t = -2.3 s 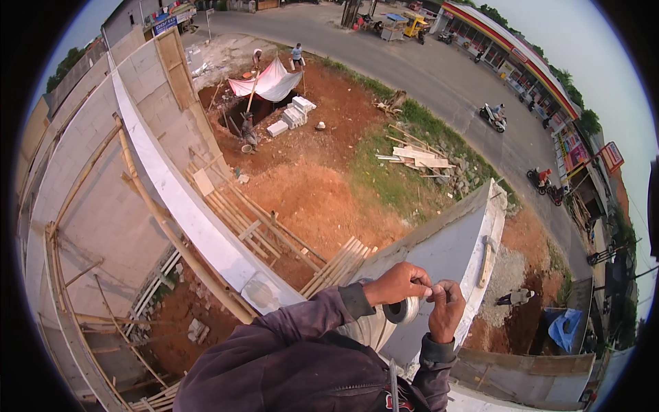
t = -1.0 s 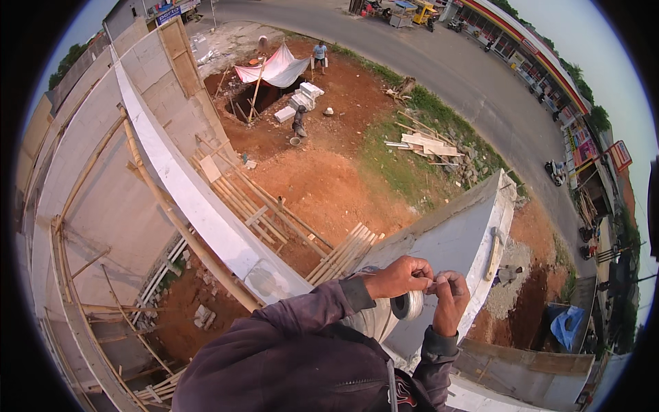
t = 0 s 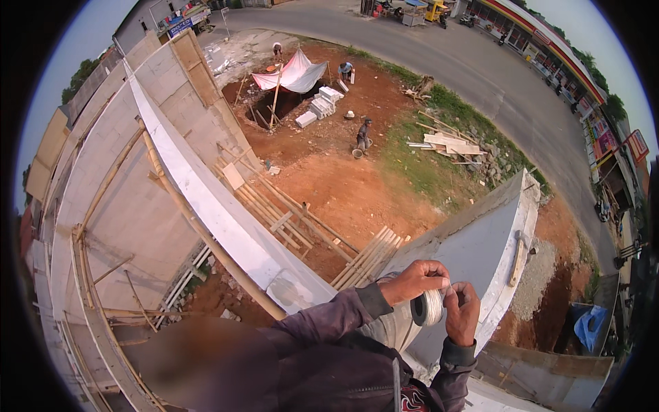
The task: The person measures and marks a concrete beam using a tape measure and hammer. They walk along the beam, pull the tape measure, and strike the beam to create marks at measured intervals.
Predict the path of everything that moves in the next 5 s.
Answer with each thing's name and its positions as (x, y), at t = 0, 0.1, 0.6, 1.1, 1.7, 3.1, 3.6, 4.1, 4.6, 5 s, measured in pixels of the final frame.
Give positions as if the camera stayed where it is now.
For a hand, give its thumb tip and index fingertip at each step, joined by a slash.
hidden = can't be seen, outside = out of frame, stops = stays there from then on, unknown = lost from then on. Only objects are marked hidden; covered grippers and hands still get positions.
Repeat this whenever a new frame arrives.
spool of white string: (426, 307) (426, 304) (387, 295) (406, 277) (477, 221) (499, 210) (496, 210) (503, 216) (500, 224) (467, 265)
left hand: (447, 283)/(448, 284) (446, 278)/(447, 282) (407, 274)/(406, 278) (421, 256)/(418, 258) (490, 207)/(489, 208) (510, 204)/(504, 202) (509, 205)/(502, 204) (512, 212)/(509, 207) (511, 212)/(505, 210) (483, 248)/(481, 252)
right hand: (450, 289)/(450, 294) (448, 288)/(450, 291) (504, 282)/(522, 277) (499, 283)/(512, 281) (494, 286)/(510, 283) (496, 288)/(512, 284) stops

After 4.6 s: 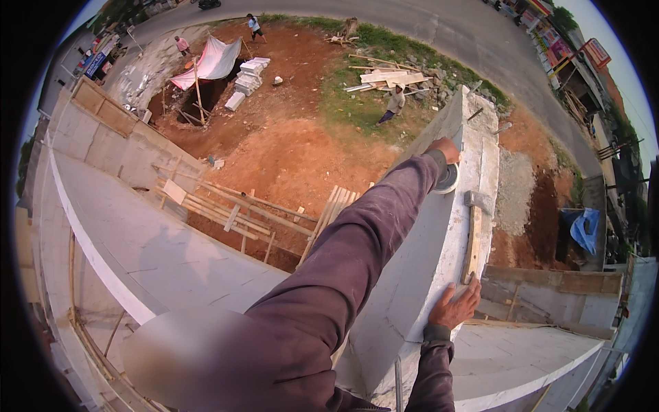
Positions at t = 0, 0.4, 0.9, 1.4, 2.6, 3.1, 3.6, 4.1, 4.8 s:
spool of white string: (445, 178) (395, 264) (414, 289) (367, 379) hidden hidden outside (419, 401) hidden
left hand: (457, 158)/(448, 156) (414, 235)/(415, 239) (429, 263)/(427, 264) (398, 370)/(401, 374) (378, 395)/(374, 399) (374, 408)/(372, 411) outside (365, 389)/(380, 384) (238, 336)/(239, 332)
right hand: (454, 286)/(478, 278) (455, 282)/(478, 274) (456, 279)/(478, 271) (460, 273)/(479, 259) (372, 405)/(383, 389) (366, 405)/(377, 388) (370, 403)/(381, 386) (398, 391)/(408, 378) (390, 373)/(401, 371)

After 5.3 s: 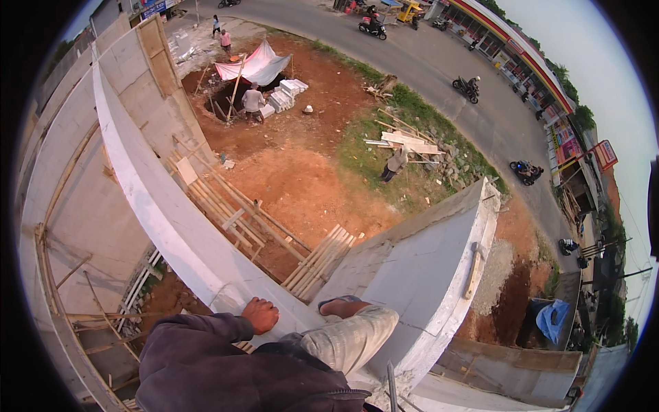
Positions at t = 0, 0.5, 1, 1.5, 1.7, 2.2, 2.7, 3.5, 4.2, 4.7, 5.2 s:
spool of white string: hidden hidden hidden (363, 404) (360, 404) (358, 411) outside outside outside outside outside
left hand: (277, 317)/(272, 316) (276, 318)/(271, 317) (275, 318)/(270, 316) (276, 310)/(272, 308) (275, 309)/(272, 307) (275, 313)/(271, 310) (379, 323)/(378, 320) (391, 363)/(392, 365) (386, 373)/(393, 377) (382, 369)/(384, 372) (390, 362)/(400, 365)
right hand: (376, 375)/(383, 378) (374, 379)/(380, 383) (376, 387)/(381, 391) (367, 401)/(374, 401) (365, 402)/(372, 401) (364, 410)/(369, 407) outside outside outside outside outside

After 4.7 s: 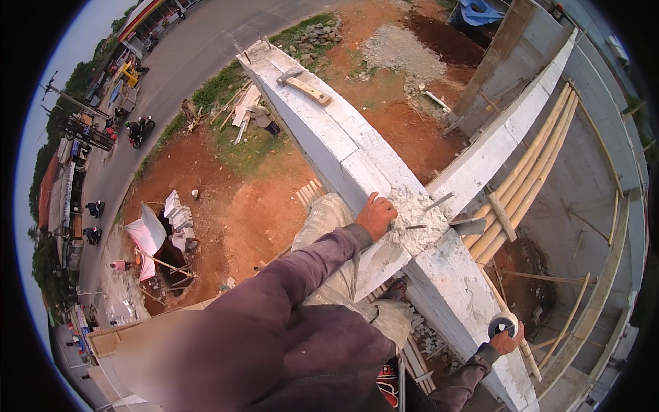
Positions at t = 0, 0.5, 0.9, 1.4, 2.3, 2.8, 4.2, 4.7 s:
spool of white string: (502, 327) (457, 271) (454, 269) (456, 273) (456, 273) (456, 273) (456, 273) hidden
left hand: (387, 220)/(391, 218) (370, 212)/(378, 203) (327, 201)/(329, 190) (321, 164)/(323, 156) (394, 246)/(408, 245) (386, 263)/(396, 243) (267, 316)/(268, 321) (275, 319)/(276, 323)
right hand: (510, 328)/(519, 324) (453, 271)/(466, 262) (433, 231)/(437, 225) (462, 194)/(460, 187) (502, 252)/(457, 191) (490, 246)/(437, 186) (364, 166)/(378, 152) unknown

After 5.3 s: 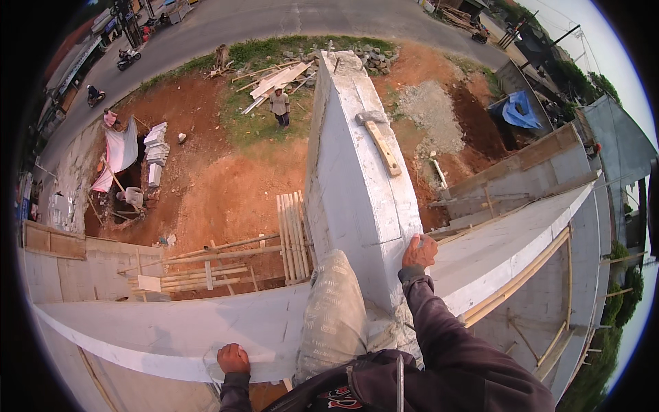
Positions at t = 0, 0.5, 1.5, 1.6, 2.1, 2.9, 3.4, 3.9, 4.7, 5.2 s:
hatchet hammer with wooden handle: (380, 141) (372, 131) (394, 112) (391, 110) (391, 111) (390, 112) (389, 111) (388, 111) (388, 111) (382, 108)
left hand: (240, 349)/(238, 350) (238, 346)/(235, 345) (330, 97)/(326, 93) (331, 94)/(328, 91) (331, 90)/(327, 91) (317, 55)/(319, 55) (323, 65)/(325, 65) (324, 65)/(326, 66) (328, 68)/(327, 69) (329, 68)/(329, 70)
right hand: (413, 238)/(423, 236) (370, 155)/(381, 151) (377, 137)/(384, 133) stops

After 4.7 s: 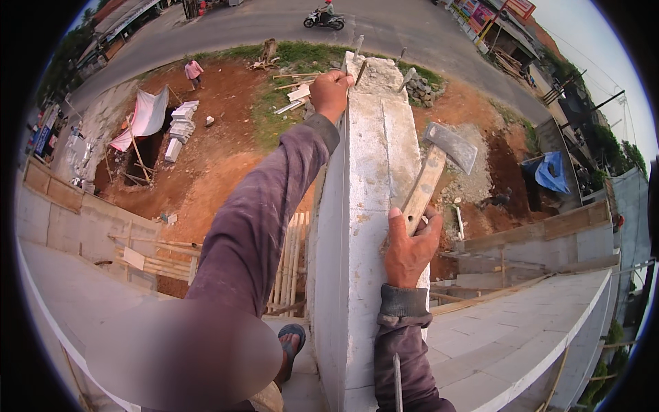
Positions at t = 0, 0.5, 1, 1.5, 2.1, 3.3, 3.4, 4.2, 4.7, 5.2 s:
hatchet hammer with wooden handle: (428, 179) (420, 171) (422, 171) (424, 173) (385, 159) (351, 151) (348, 141) (346, 150) stops
left hand: (350, 79)/(349, 80) (351, 79)/(351, 82) (347, 82)/(350, 84) (337, 129)/(339, 128) (349, 142)/(349, 140) (353, 145)/(353, 148) stops
right hand: (397, 212)/(417, 207) (396, 219)/(413, 206) (393, 220)/(422, 201) (394, 218)/(422, 199) (375, 212)/(396, 189) (402, 206)/(377, 163) (401, 205)/(376, 158) (395, 204)/(371, 160) (393, 203)/(371, 163) (390, 208)/(372, 164)

